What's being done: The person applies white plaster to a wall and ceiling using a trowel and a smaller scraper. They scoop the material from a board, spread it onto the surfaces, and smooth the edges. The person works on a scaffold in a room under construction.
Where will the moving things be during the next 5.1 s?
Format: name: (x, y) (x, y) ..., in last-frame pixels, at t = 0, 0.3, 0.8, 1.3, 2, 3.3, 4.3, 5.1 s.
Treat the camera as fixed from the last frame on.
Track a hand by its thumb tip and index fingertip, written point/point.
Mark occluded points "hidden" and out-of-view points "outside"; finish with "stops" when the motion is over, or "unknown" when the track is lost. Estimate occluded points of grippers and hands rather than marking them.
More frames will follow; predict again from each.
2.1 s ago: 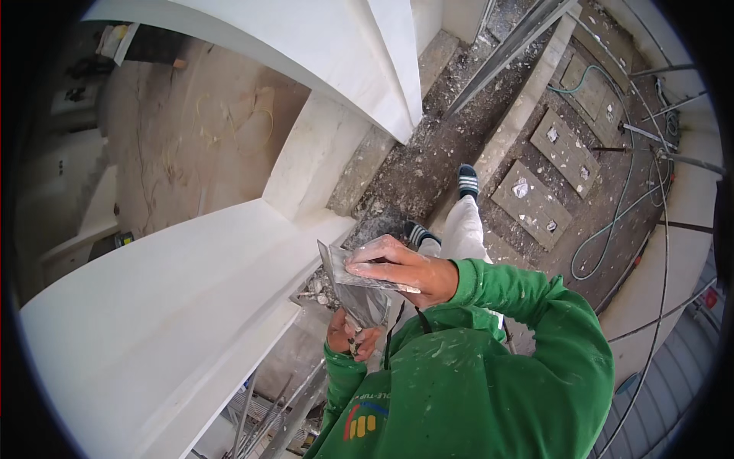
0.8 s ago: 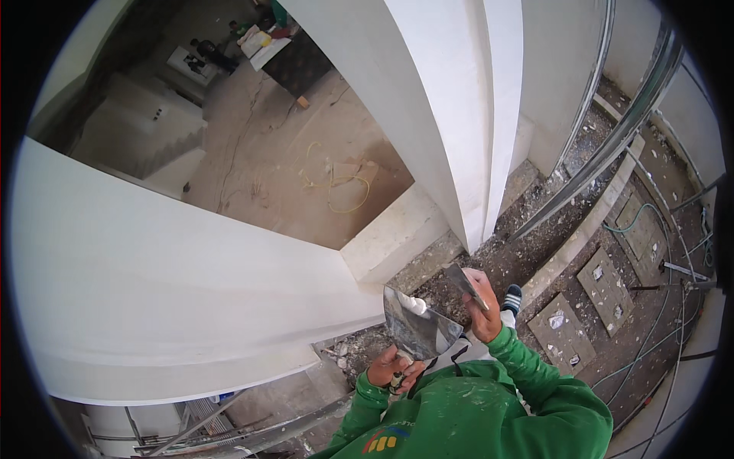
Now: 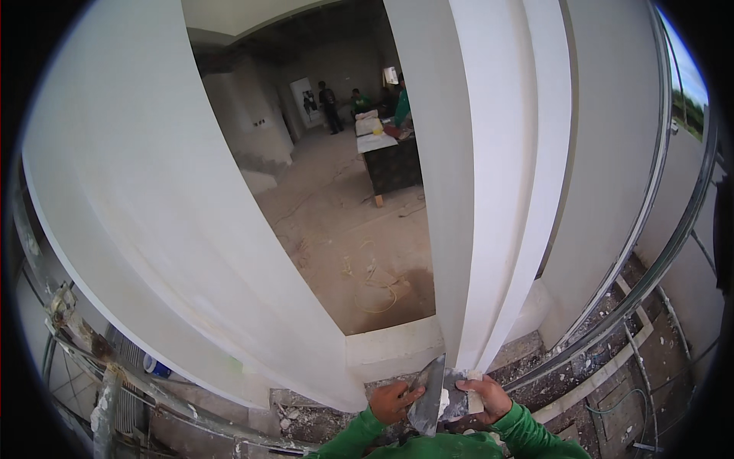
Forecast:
wide putty knife with handle: (425, 404) (403, 374) (405, 377) (397, 386) (350, 368) (401, 434) (441, 421) (451, 415)
small rectangular metal scraper: (461, 396) (478, 339) (434, 359) (440, 377) (390, 374) (442, 416) (476, 357) (485, 342)
left hand: (406, 402)/(424, 383) (414, 400)/(412, 381) (396, 395)/(395, 380) (382, 401)/(386, 390) (358, 408)/(363, 392) (373, 442)/(379, 444) (438, 440)/(436, 433) (444, 433)/(446, 431)
right hand: (462, 382)/(452, 376) (493, 336)/(484, 328) (443, 374)/(420, 359) (439, 393)/(427, 372) (399, 396)/(380, 386) (449, 387)/(428, 409) (476, 365)/(477, 361) (485, 349)/(485, 343)

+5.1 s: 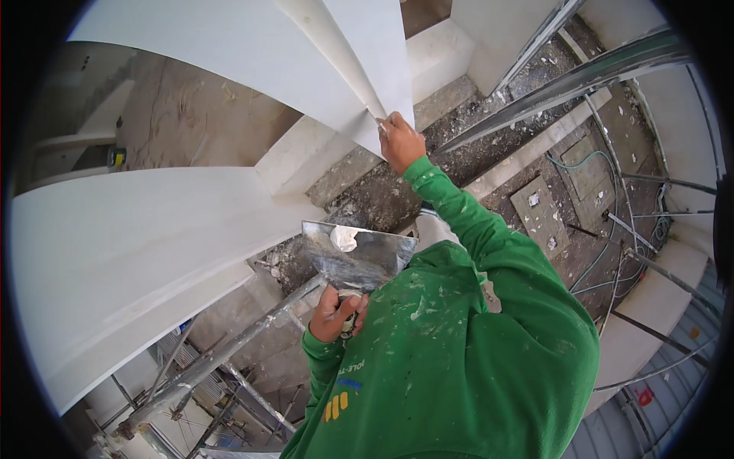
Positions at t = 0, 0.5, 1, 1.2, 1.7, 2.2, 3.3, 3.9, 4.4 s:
wide putty knife with handle: (354, 262) (355, 254) (392, 282) (362, 265) (362, 252) (338, 256) (254, 277) (247, 283) (241, 277)
small rectangular metal scraper: (380, 123) (378, 91) (420, 192) (435, 233) (400, 297) (403, 187) (371, 134) (326, 33) (240, 102)
left hand: (351, 297)/(359, 283) (350, 295)/(360, 280) (360, 313)/(359, 312) (339, 304)/(344, 300) (332, 260)/(342, 244) (326, 305)/(340, 295) (277, 305)/(278, 299) (267, 312)/(269, 301) (260, 307)/(262, 295)
right hand: (382, 132)/(380, 123) (388, 103)/(384, 90) (397, 276)/(392, 254) (435, 220)/(448, 212) (411, 274)/(393, 257) (451, 205)/(386, 189) (378, 140)/(374, 129) (325, 51)/(328, 24) (259, 113)/(247, 80)

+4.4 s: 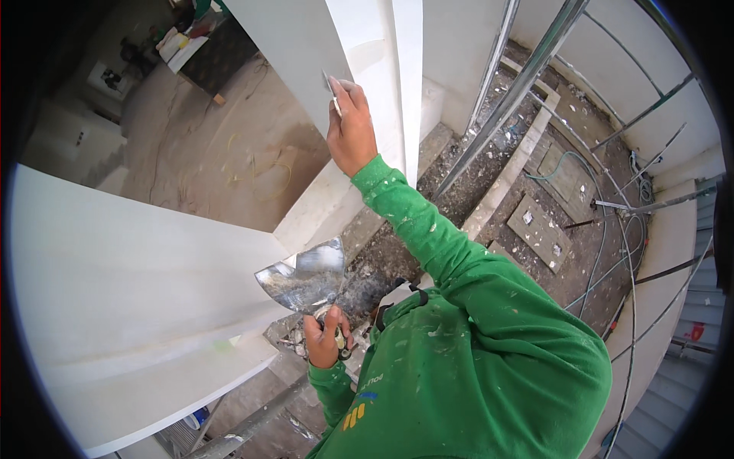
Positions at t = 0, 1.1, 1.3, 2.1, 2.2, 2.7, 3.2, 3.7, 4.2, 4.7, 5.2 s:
wide putty knife with handle: (307, 282) (302, 280) (300, 284) (306, 282) (309, 274) (311, 300) (322, 298) (318, 282) (328, 274) (354, 197) (458, 244)
small rectangular metal scraper: (331, 92) (388, 70) (377, 58) (358, 59) (339, 104) (356, 220) (369, 57) (387, 73) (337, 136) (472, 187) (549, 208)
left hand: (334, 310)/(331, 302) (330, 306)/(328, 302) (329, 309)/(327, 309) (333, 308)/(331, 308) (330, 304)/(333, 305) (310, 334)/(316, 299) (329, 336)/(323, 306) (320, 318)/(327, 293) (329, 311)/(331, 279) (373, 242)/(373, 219) (435, 269)/(425, 272)
right hand: (343, 104)/(343, 73) (389, 84)/(393, 64) (373, 85)/(381, 59) (365, 91)/(366, 64) (346, 120)/(339, 94) (388, 221)/(348, 217) (366, 81)/(374, 49) (388, 86)/(390, 57) (350, 165)/(334, 120) (479, 215)/(472, 189) (557, 216)/(562, 183)

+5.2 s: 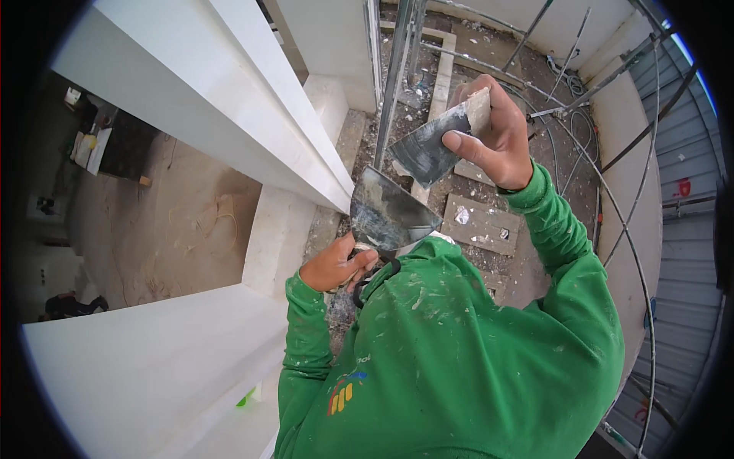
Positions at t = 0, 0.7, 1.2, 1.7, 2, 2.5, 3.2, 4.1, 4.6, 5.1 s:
wide putty knife with handle: (388, 217) (347, 136) (353, 136) (311, 127) (393, 192) (442, 203) (434, 174) (357, 194) (367, 210) (375, 181)
small rectangular metal scraper: (439, 142) (428, 144) (465, 106) (395, 151) (407, 117) (442, 144) (451, 151) (405, 132) (405, 120) (426, 159)
left hand: (375, 250)/(369, 257) (374, 177)/(364, 171) (350, 185)/(324, 147) (360, 173)/(341, 156) (382, 228)/(376, 208) (408, 226)/(405, 229) (412, 205)/(411, 205) (369, 211)/(364, 210) (376, 229)/(373, 231) (372, 208)/(371, 212)
right hand: (450, 146)/(444, 110) (441, 175)/(424, 148) (465, 135)/(457, 119) (407, 181)/(389, 158) (418, 151)/(402, 130) (417, 119)/(412, 123) (449, 149)/(439, 151) (405, 124)/(408, 124) (402, 109)/(406, 108) (403, 158)/(395, 149)

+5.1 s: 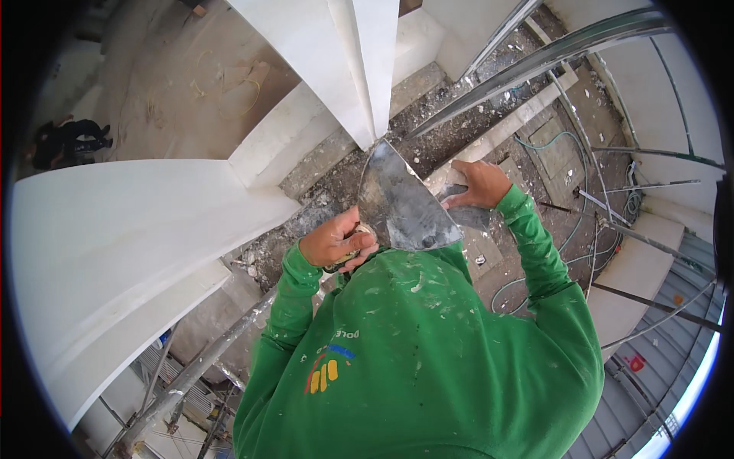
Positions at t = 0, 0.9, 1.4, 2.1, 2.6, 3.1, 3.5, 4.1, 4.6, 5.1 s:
wide putty knife with handle: (399, 207) (294, 211) (245, 232) (183, 162) (135, 116) (191, 134) (225, 174) (178, 88) (157, 27) hidden
small rectangular metal scraper: (464, 208) (441, 221) (385, 154) (298, 131) (213, 60) (262, 71) (290, 49) (284, 0) outside outside
left hand: (376, 236)/(374, 231) (297, 246)/(299, 240) (262, 251)/(266, 254) (196, 176)/(200, 181) (142, 118)/(145, 122) (193, 144)/(191, 148) (228, 171)/(231, 176) (182, 86)/(184, 90) (161, 27)/(163, 29) (197, 40)/(199, 40)
right hand: (444, 191)/(445, 170) (446, 211)/(449, 215) (380, 165)/(387, 156) (300, 135)/(307, 128) (219, 60)/(222, 58) (262, 71)/(271, 67) (287, 46)/(296, 46) (287, 38)/(296, 39) outside outside

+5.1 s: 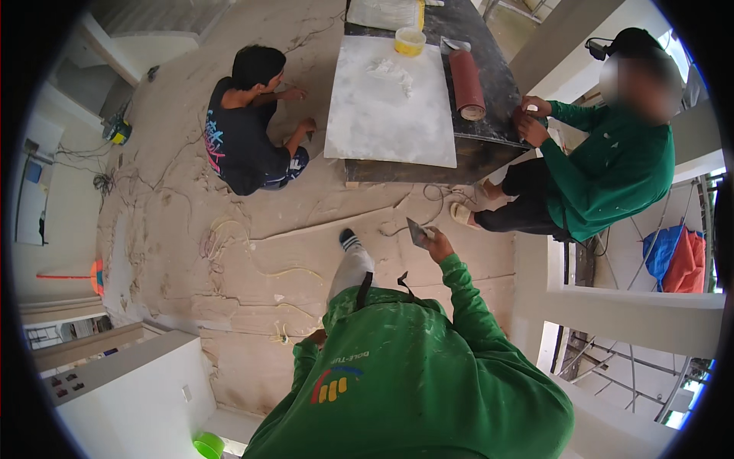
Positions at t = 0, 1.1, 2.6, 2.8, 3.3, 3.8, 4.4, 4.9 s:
wide putty knife with handle: hidden (323, 294) (315, 262) (316, 265) (295, 176) (386, 112) (322, 177) (362, 182)
small rectangular metal scraper: (419, 234) (413, 84) (404, 135) (427, 91) (411, 113) (409, 74) (391, 98) (400, 121)
left hand: (325, 328)/(326, 323) (327, 300)/(323, 297) (322, 274)/(317, 271) (321, 276)/(317, 273) (305, 197)/(303, 195) (353, 134)/(379, 111) (326, 200)/(332, 177) (374, 209)/(363, 180)
right hand: (423, 236)/(429, 228) (422, 92)/(414, 88) (410, 134)/(403, 129) (432, 100)/(426, 97) (425, 119)/(415, 112) (425, 102)/(405, 68) (401, 105)/(395, 102) (414, 120)/(402, 120)

